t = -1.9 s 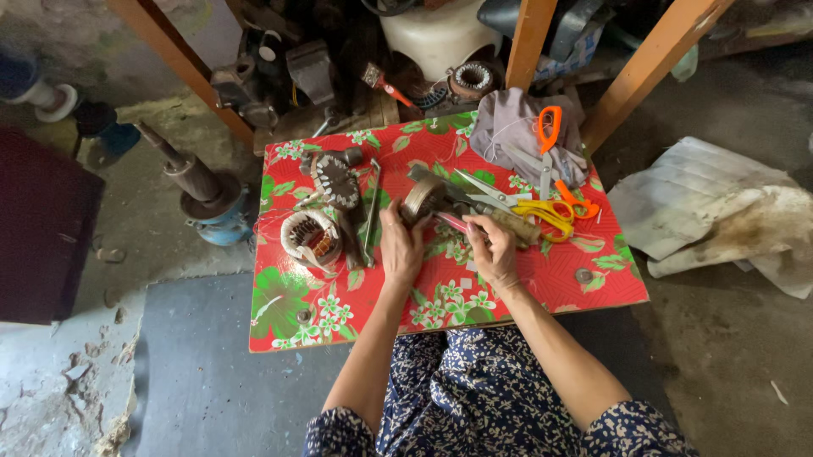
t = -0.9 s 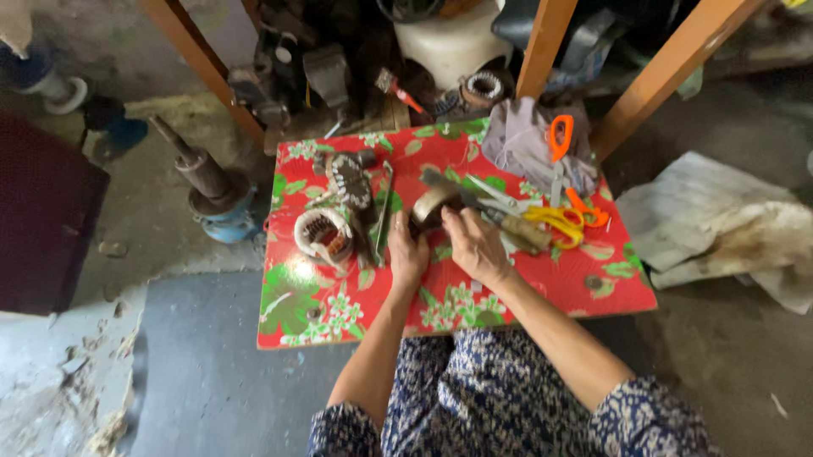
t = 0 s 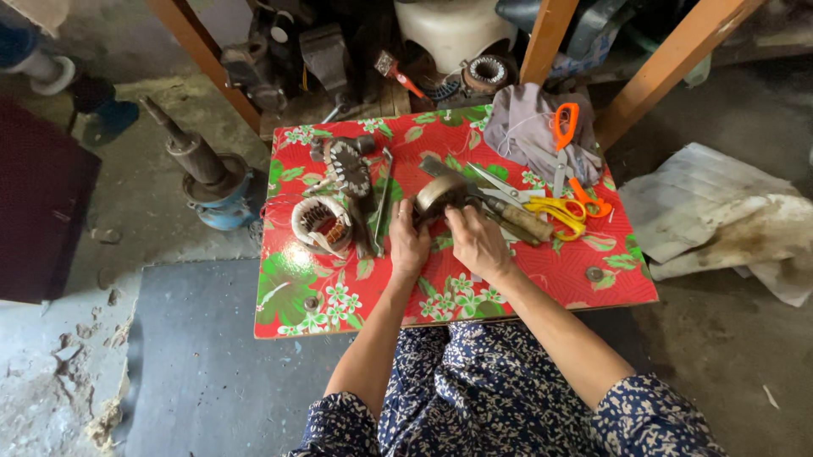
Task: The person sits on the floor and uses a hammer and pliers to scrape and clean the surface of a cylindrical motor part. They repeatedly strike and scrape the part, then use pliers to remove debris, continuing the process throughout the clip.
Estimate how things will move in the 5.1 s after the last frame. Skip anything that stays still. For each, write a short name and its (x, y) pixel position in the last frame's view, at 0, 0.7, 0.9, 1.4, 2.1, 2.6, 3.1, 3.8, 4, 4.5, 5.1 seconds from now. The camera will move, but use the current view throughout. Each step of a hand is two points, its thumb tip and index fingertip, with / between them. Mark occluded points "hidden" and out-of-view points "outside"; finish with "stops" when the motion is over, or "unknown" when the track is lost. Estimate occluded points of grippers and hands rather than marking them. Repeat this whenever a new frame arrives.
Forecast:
slim pink utility knife: hidden (458, 221) (461, 217) (461, 206) (458, 204) (457, 202) (462, 217) (460, 212) (459, 210) (457, 206) (464, 214)
left hand: (425, 223)/(414, 197) (423, 216)/(401, 187) (431, 219)/(419, 197) (425, 214)/(413, 194) (425, 216)/(418, 198) (423, 216)/(414, 199) (427, 212)/(420, 190) (425, 220)/(417, 194) (425, 220)/(415, 193) (426, 217)/(415, 191) (443, 223)/(423, 190)

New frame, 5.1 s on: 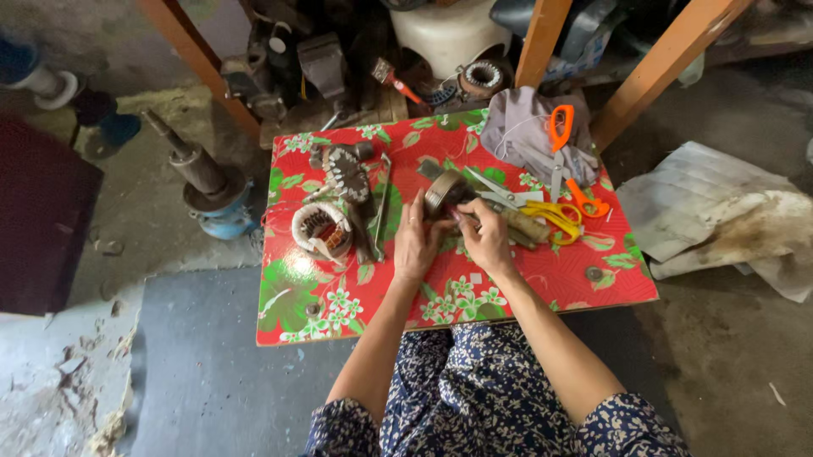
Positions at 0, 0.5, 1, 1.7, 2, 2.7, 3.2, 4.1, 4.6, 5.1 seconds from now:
slim pink utility knife: (459, 217) (450, 215) (446, 212) (453, 219) (456, 222) (447, 210) (452, 216) (462, 226) (455, 219) (447, 203)
left hand: (438, 226)/(418, 194) (415, 220)/(408, 197) (417, 218)/(406, 199) (419, 221)/(411, 198) (421, 214)/(406, 192) (416, 218)/(407, 198) (415, 220)/(411, 196) (425, 220)/(411, 192) (417, 217)/(411, 191) (413, 217)/(409, 191)
right hand: (460, 216)/(459, 210) (452, 216)/(451, 209) (445, 220)/(442, 208) (446, 222)/(447, 216) (458, 228)/(460, 221) (447, 220)/(449, 210) (445, 217)/(446, 210) (469, 233)/(471, 226) (457, 225)/(457, 211) (448, 216)/(447, 203)

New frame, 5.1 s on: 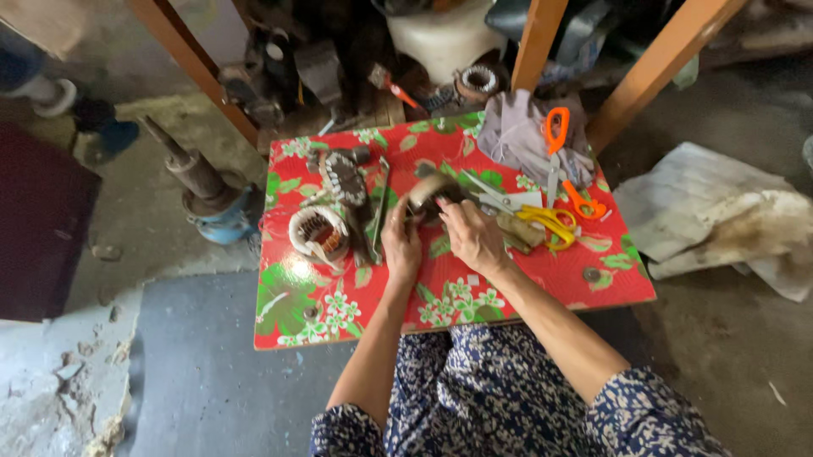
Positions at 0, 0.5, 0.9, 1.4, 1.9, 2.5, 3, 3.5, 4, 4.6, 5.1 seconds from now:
bare cylindrical metal stator core: (432, 197) (435, 198) (432, 197) (435, 199) (435, 198) (423, 196) (415, 194) (422, 199) stops
slim pink utility knife: (443, 204) (457, 221) (468, 234) (471, 243) stops
long knife with pale wooden handle: (490, 213) (490, 213) (490, 213) (490, 213) (490, 213) (481, 208) (486, 222) (514, 254) (503, 258) (490, 249) (481, 237)
left hand: (410, 220)/(405, 193) (412, 220)/(410, 196) (413, 217)/(405, 193) (418, 217)/(409, 192) (421, 216)/(409, 199) (419, 215)/(400, 209) (417, 217)/(397, 211) (411, 225)/(399, 211) stops
right hand: (445, 217)/(443, 205) (442, 222)/(445, 215) (474, 243)/(476, 241) (472, 254)/(480, 243) (472, 248)/(481, 240) (512, 206)/(514, 194) (506, 234)/(505, 223) (548, 291)/(545, 270) (527, 289)/(524, 268) (508, 269)/(502, 253) (498, 256)/(496, 230)

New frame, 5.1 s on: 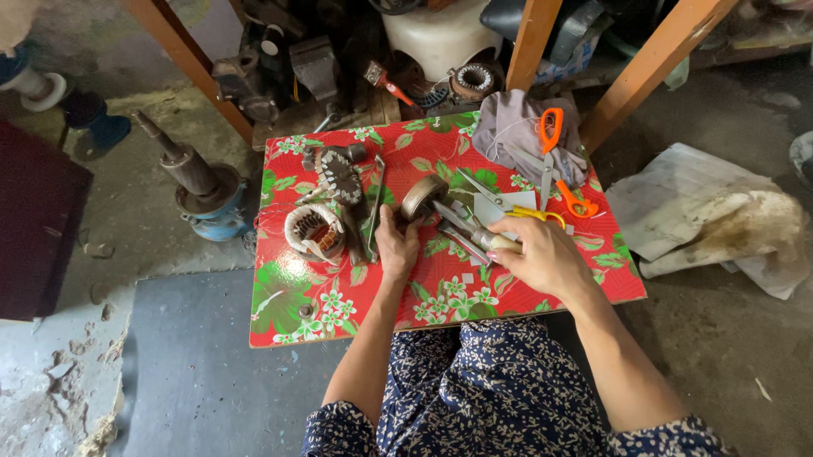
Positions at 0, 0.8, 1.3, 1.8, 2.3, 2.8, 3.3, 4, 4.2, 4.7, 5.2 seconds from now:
long knife with pale wooden handle: (478, 235) (466, 253) (501, 249) (517, 222) (503, 186) (505, 190) (513, 219) (487, 217) (489, 196) (498, 181) (504, 180)
left hand: (413, 222)/(402, 208) (418, 230)/(405, 216) (416, 225)/(403, 211) (433, 232)/(412, 207) (444, 194)/(446, 184) (428, 212)/(408, 197) (414, 226)/(399, 200) (410, 226)/(399, 212) (410, 227)/(400, 214) (411, 228)/(400, 218) (409, 226)/(399, 210)
right hand: (494, 254)/(493, 229) (475, 275)/(479, 252) (519, 270)/(519, 256) (533, 212)/(549, 206) (496, 167)/(512, 166) (484, 198)/(496, 193) (489, 221)/(496, 211) (465, 220)/(472, 211) (468, 205)/(474, 197) (478, 189)/(485, 181) (486, 183)/(494, 178)

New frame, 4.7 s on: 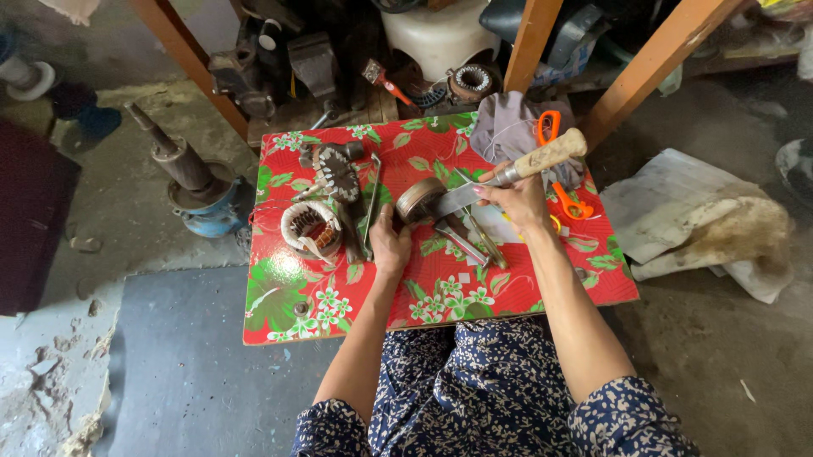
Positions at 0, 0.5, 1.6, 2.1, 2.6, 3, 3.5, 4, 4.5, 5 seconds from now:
long knife with pale wooden handle: (498, 179) (504, 178) (494, 189) (461, 181) (475, 167) (471, 170) (462, 184) (473, 242) (527, 201) (494, 206)
left hand: (409, 225)/(399, 214) (407, 222)/(397, 206) (407, 226)/(399, 213) (409, 226)/(400, 209) (389, 180)/(394, 175) (413, 160)/(410, 181) (408, 160)/(411, 182) (404, 161)/(407, 184) (409, 170)/(408, 194) (446, 168)/(437, 170)
right hand: (478, 187)/(485, 179) (486, 181)/(494, 176) (476, 193)/(483, 187) (445, 193)/(454, 188) (456, 183)/(463, 172) (453, 186)/(462, 176) (444, 196)/(452, 192) (458, 236)/(461, 230) (504, 203)/(515, 196) (470, 212)/(478, 205)

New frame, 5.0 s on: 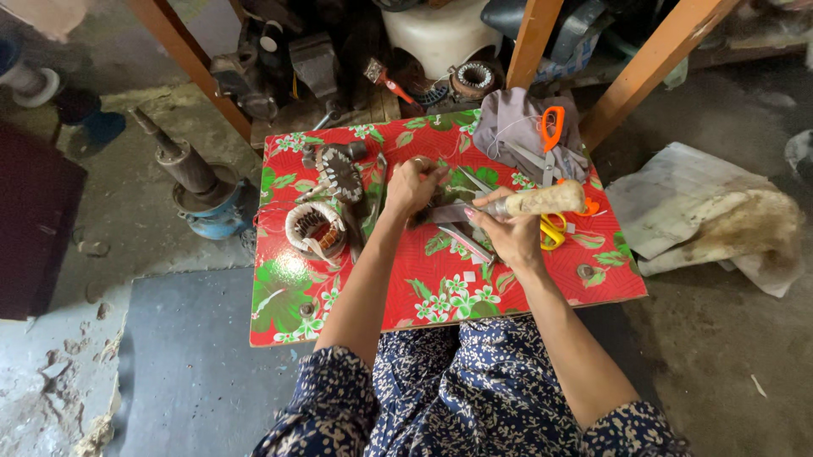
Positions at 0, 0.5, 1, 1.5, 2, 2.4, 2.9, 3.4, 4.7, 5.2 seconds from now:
long knife with pale wooden handle: (495, 207) (488, 198) (480, 187) (481, 174) (465, 181) (461, 186) (459, 186) (508, 191) (475, 167) (487, 193)
left hand: (447, 170)/(438, 171) (442, 167)/(435, 179) (439, 168)/(437, 180) (436, 166)/(436, 180) (432, 168)/(431, 174) (436, 173)/(442, 182) (428, 166)/(431, 178) (433, 165)/(438, 177) (436, 163)/(431, 169) (431, 167)/(431, 167)
right hand: (471, 214)/(479, 206) (466, 205)/(475, 198) (461, 198)/(469, 189) (460, 191)/(466, 180) (448, 196)/(458, 187) (447, 197)/(453, 187) (444, 197)/(450, 190) (482, 199)/(494, 191) (458, 183)/(463, 175) (465, 199)/(473, 191)

